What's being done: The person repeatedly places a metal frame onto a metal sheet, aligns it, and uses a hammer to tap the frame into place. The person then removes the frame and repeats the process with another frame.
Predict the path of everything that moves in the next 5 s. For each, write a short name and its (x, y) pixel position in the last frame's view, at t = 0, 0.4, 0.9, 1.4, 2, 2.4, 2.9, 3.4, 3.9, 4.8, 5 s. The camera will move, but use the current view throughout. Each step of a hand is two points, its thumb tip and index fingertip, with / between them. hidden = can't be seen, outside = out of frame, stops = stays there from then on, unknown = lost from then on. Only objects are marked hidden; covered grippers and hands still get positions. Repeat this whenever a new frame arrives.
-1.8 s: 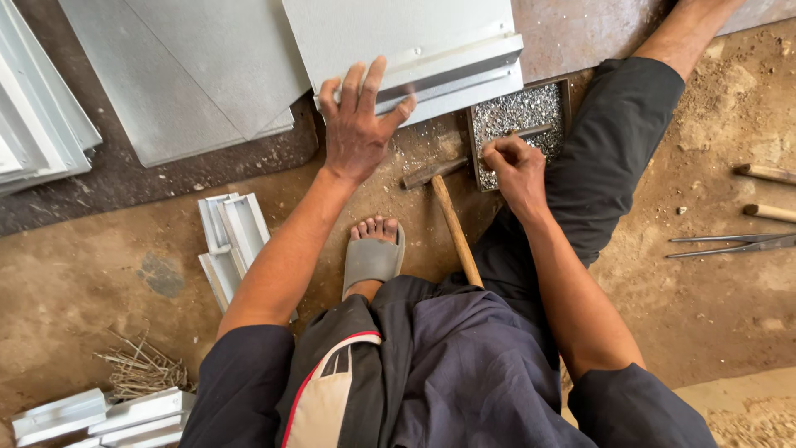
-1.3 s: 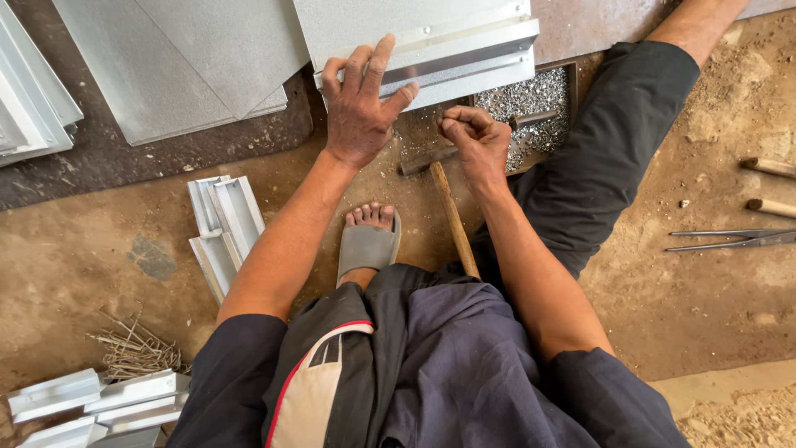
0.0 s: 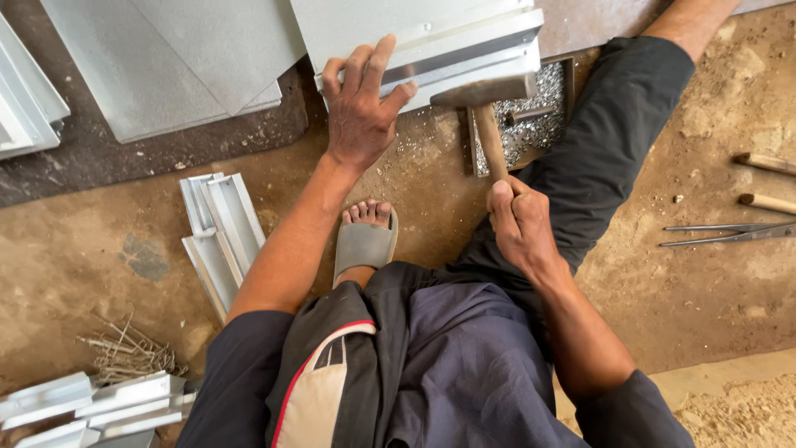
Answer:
wooden-handled hammer: (491, 139) (479, 128) (496, 142) (474, 107) (489, 118) (480, 105) (492, 106) (502, 121) (451, 201) stops
metal sheet with attached channel: (417, 40) (423, 50) (425, 54) (419, 37) (422, 36) (420, 29) (424, 31) (425, 38) (414, 34) (360, 37) (357, 44)
left hand: (399, 85)/(415, 91) (391, 93)/(410, 89) (393, 94)/(411, 91) (393, 94)/(412, 88) (401, 77)/(410, 83) (404, 82)/(411, 85) (406, 81)/(413, 85) (399, 90)/(412, 88) (388, 78)/(383, 46) (422, 64)/(454, 43) (422, 72)/(450, 45)
right hand: (501, 179)/(496, 208) (491, 166)/(492, 184) (497, 165)/(494, 178) (487, 159)/(497, 183) (499, 172)/(490, 190) (486, 141)/(494, 162) (495, 154)/(499, 167) (504, 170)/(507, 195) (492, 163)/(501, 157) (493, 131)/(490, 135) (471, 118)/(472, 112)

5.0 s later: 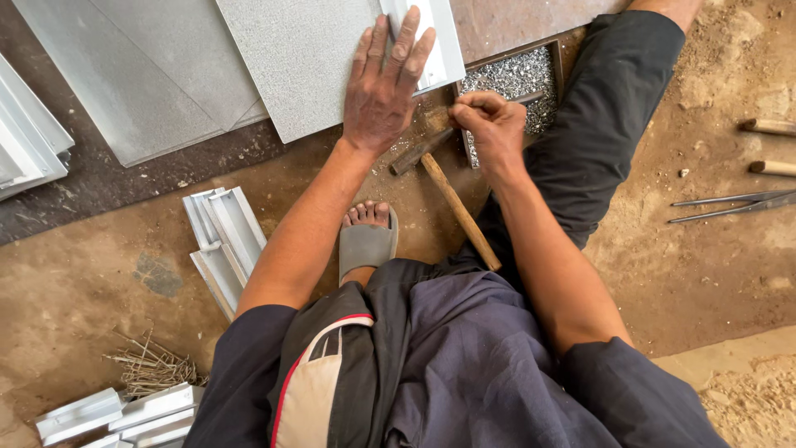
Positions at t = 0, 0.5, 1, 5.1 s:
wooden-handled hammer: (446, 193) (446, 193) (446, 193) (478, 116)
metal sheet with attached channel: (338, 47) (338, 51) (333, 47) (349, 59)
left hand: (407, 68)/(429, 38) (426, 89)/(419, 28) (425, 91)/(417, 32) (422, 46)/(399, 42)
right hand: (460, 109)/(461, 103) (445, 87)/(444, 84) (452, 83)/(449, 74) (480, 151)/(486, 176)

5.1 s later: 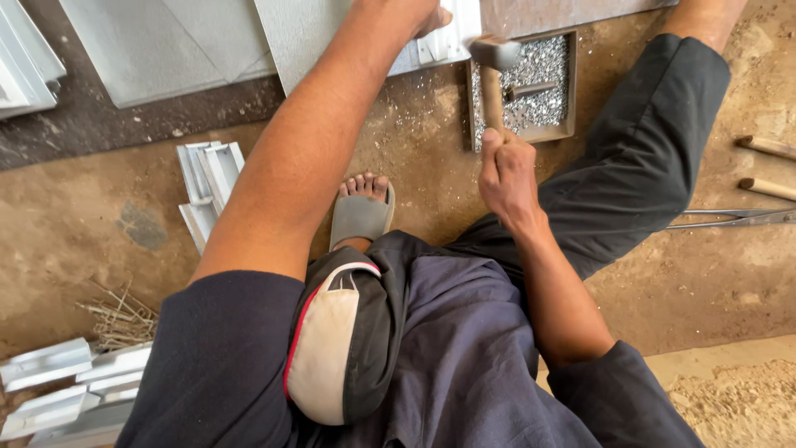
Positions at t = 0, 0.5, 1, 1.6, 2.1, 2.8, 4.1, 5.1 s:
wooden-handled hammer: (493, 97) (489, 96) (451, 179) (442, 177) (442, 177) (442, 177) (442, 176) (473, 96)
metal sheet with attached channel: (367, 25) (365, 24) (363, 22) (386, 28) (391, 30) (392, 29) (391, 24) (398, 23)
right hand: (489, 132)/(492, 160) (490, 129)/(494, 163) (451, 168)/(466, 167) (493, 116)/(497, 127) (491, 116)/(487, 116) (444, 70)/(440, 69) (433, 162)/(455, 152) (481, 135)/(485, 159)

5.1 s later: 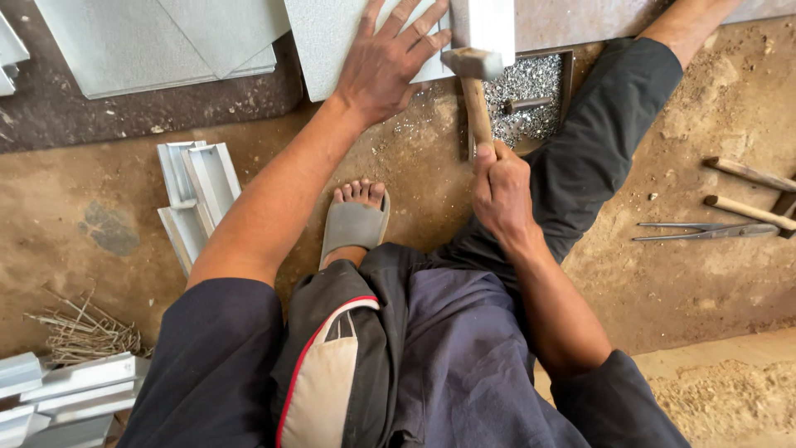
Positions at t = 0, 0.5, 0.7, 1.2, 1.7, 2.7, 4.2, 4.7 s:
wooden-handled hammer: (478, 109) (474, 103) (497, 131) (504, 120) (547, 172) (435, 179) stops
metal sheet with attached channel: (400, 30) (400, 29) (403, 45) (402, 38) (401, 36) (413, 30) (422, 38) (422, 38)
left hand: (421, 83)/(443, 33) (423, 80)/(447, 31) (422, 83)/(445, 35) (421, 85)/(445, 37) (423, 82)/(445, 36) (433, 84)/(462, 45) (404, 272)/(419, 218) (376, 192)/(379, 155)
right hand: (482, 147)/(483, 171) (481, 142)/(482, 172) (504, 156)/(478, 192) (489, 159)/(479, 178) (498, 165)/(486, 171) (422, 192)/(440, 211) (496, 81)/(499, 86) (493, 94)/(495, 97)

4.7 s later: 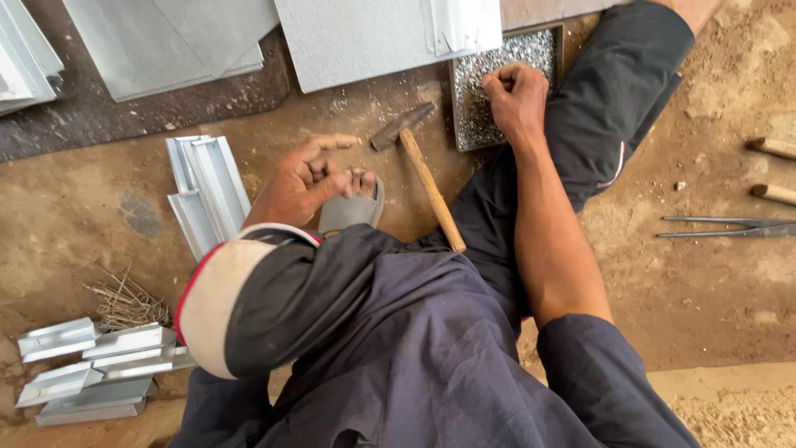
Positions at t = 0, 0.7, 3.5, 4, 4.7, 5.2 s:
metal sheet with attached channel: (389, 27) (389, 27) (389, 27) (389, 27) outside (448, 16)
folded metal channel frame: (197, 227) (201, 232) outside outside outside (392, 20)
left hand: (342, 176)/(348, 141) (215, 204)/(188, 201) outside outside outside outside
right hand: (489, 77)/(493, 81) (460, 155)/(465, 156) (419, 53)/(413, 16) (413, 46)/(403, 10) (417, 48)/(412, 47) (484, 124)/(486, 119)

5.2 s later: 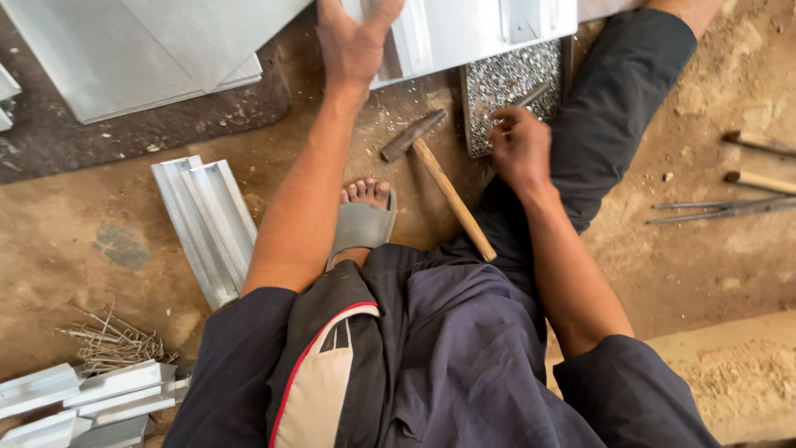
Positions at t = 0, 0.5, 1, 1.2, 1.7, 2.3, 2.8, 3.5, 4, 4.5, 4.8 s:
wooden-handled hammer: (440, 180) (440, 180) (440, 180) (440, 180) (440, 180) (440, 180) (438, 175) (473, 110) (463, 107) (456, 113) (471, 118)
metal sheet with attached channel: (460, 22) (457, 17) (458, 18) (458, 23) (466, 25) (458, 23) outside outside (468, 9) (469, 15) (464, 11)
folded metal channel frame: (403, 27) (398, 23) (397, 24) (397, 28) (401, 28) (396, 27) outside outside (404, 21) stops
right hand: (489, 127)/(491, 123) (484, 118)/(490, 119) (437, 104)/(438, 94) (432, 87)/(431, 80) (430, 68)/(424, 68) (466, 60)/(465, 82) (430, 171)/(454, 133) (486, 146)/(487, 171) (479, 146)/(485, 174) (472, 151)/(479, 171) (497, 156)/(477, 184)

